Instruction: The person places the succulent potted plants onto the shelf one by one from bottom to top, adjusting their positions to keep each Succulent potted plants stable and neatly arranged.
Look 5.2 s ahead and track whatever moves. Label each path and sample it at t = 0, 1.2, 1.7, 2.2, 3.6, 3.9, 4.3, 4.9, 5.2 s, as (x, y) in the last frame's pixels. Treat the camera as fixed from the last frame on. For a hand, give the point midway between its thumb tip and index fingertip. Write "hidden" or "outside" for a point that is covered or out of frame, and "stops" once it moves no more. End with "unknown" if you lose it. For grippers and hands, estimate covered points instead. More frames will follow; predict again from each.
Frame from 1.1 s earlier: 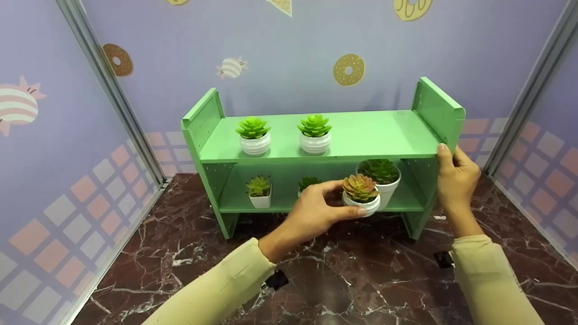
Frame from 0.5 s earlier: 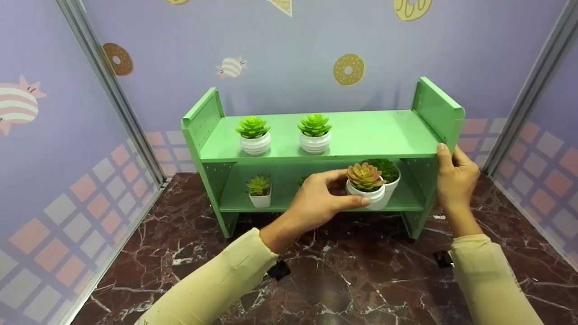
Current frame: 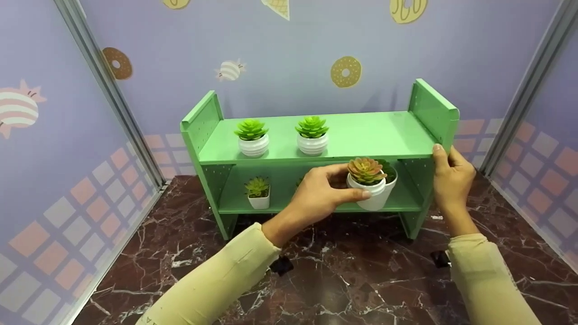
reddish succulent in white ribbed pot: (366, 179) (365, 157) (367, 152) (370, 148) (377, 136) stops
left hand: (364, 178) (362, 154) (365, 150) (368, 144) (378, 133) (379, 134) (379, 137) (379, 136) (373, 130)

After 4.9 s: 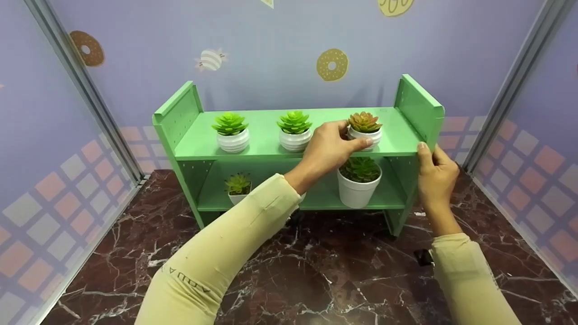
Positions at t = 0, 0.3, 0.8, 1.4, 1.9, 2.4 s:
left hand: (363, 132) (357, 127) (353, 131) (355, 135) (347, 143) (332, 150)

